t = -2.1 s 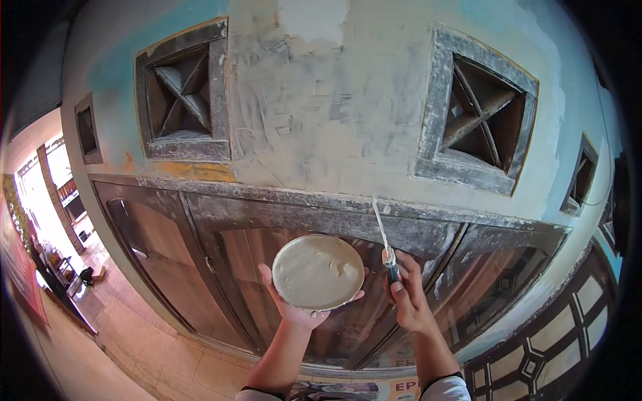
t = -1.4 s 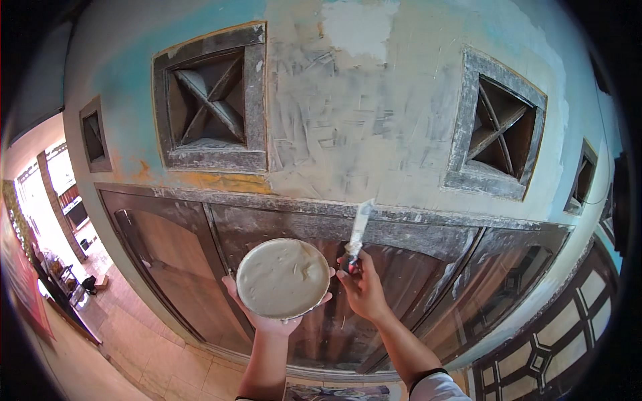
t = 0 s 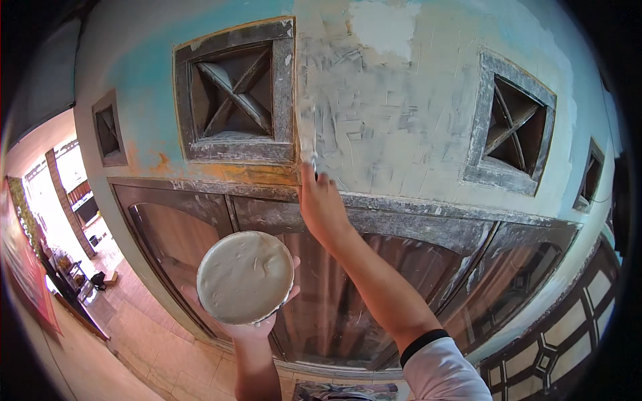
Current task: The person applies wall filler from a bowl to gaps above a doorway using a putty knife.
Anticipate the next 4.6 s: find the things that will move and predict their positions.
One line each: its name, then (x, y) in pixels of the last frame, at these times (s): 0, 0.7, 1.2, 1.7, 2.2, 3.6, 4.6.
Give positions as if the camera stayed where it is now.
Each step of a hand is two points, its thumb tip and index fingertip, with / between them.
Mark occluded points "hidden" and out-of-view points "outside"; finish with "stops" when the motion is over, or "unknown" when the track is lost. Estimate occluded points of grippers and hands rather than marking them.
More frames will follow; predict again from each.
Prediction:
round bowl of wall filler: (245, 278) (245, 283) (245, 283) (247, 286) (249, 288) (269, 294) (332, 302)
putty knife with black and red handle: (309, 155) (301, 197) (303, 203) (308, 214) (308, 222) (352, 246) (406, 303)
right hand: (301, 191)/(307, 166) (293, 226)/(303, 200) (294, 230)/(302, 207) (300, 238)/(306, 217) (299, 247)/(306, 226) (350, 271)/(351, 254) (415, 313)/(417, 303)

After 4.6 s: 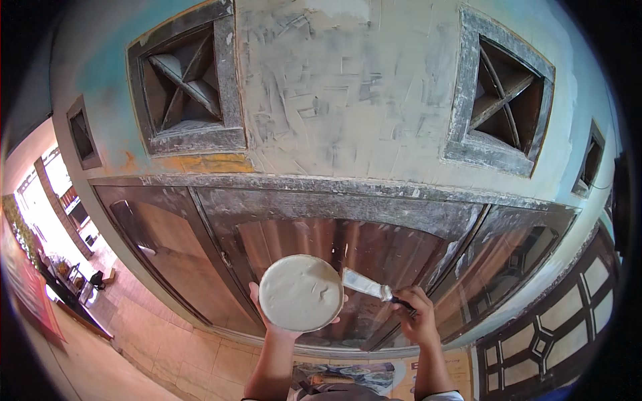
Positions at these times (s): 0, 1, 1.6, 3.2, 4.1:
round bowl of wall filler: (301, 293) hidden (364, 285) (362, 288) (388, 276)
putty knife with black and red handle: (383, 293) (420, 284) (435, 276) (431, 283) (451, 267)
right hand: (393, 303)/(395, 293) (427, 296)/(428, 285) (452, 286)/(446, 270) (452, 283)/(441, 275) (463, 279)/(462, 258)

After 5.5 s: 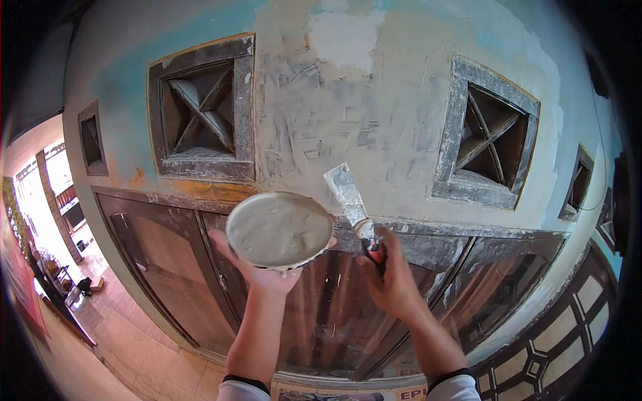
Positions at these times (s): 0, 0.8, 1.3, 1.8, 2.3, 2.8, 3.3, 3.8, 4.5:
round bowl of wall filler: (279, 231) (174, 267) (179, 268) (183, 270) (181, 272) (183, 272) (187, 273) (191, 274) (198, 277)
putty knife with black and red handle: (362, 226) (256, 134) (271, 143) (270, 145) (264, 143) (265, 168) (269, 210) (281, 199) (282, 229)
left hand: (207, 236)/(271, 194) (115, 282)/(170, 220) (119, 285)/(177, 223) (125, 286)/(183, 225) stops
right hand: (359, 263)/(374, 232) (244, 158)/(250, 164) (252, 166)/(257, 178) (253, 168)/(256, 181) (248, 166)/(252, 179) (251, 187)/(254, 196) (259, 225)/(261, 230) (268, 217)/(269, 226) (274, 253)/(277, 256)

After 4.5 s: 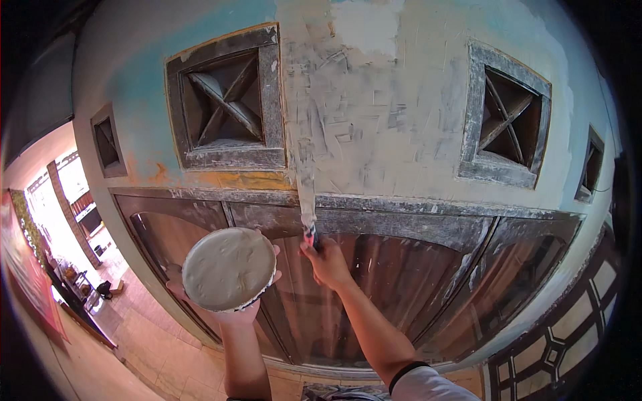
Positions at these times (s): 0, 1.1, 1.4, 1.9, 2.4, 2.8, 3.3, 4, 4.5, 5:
round bowl of wall filler: (229, 270) (328, 301) (339, 301) (350, 299) (362, 299) (351, 306) (340, 305) (333, 296) (322, 291) (317, 288)
putty knife with black and red handle: (308, 219) (397, 307) (416, 307) (426, 303) (425, 296) (420, 303) (411, 300) (404, 299) (394, 297) (382, 293)
left hand: (170, 285)/(229, 230) (281, 290)/(327, 275) (292, 291)/(338, 275) (300, 293)/(355, 273) (313, 297)/(360, 274) (300, 307)/(345, 280) (289, 304)/(338, 279) (278, 291)/(329, 269) (265, 286)/(324, 262) (261, 290)/(307, 263)
right hand: (301, 243)/(304, 246) (414, 318)/(414, 302) (426, 317)/(426, 303) (429, 320)/(428, 313) (436, 312)/(436, 295) (436, 311)/(431, 299) (424, 310)/(418, 297) (422, 314)/(414, 298) (415, 308)/(408, 287) (404, 307)/(391, 290)

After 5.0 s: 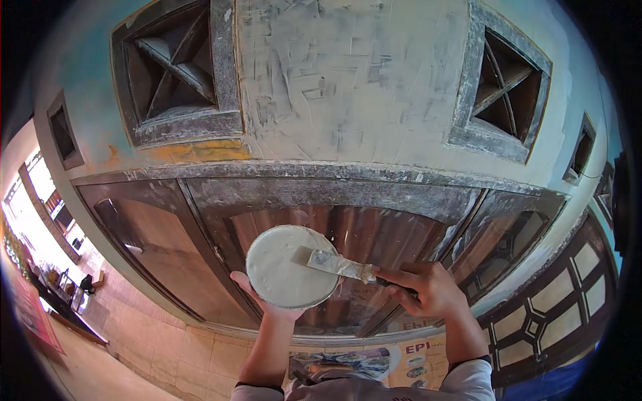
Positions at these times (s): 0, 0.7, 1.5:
left hand: (231, 274)/(279, 238) (231, 277)/(274, 244) (219, 281)/(260, 245)
right hand: (391, 288)/(376, 270) (387, 286)/(373, 271) (396, 275)/(383, 264)

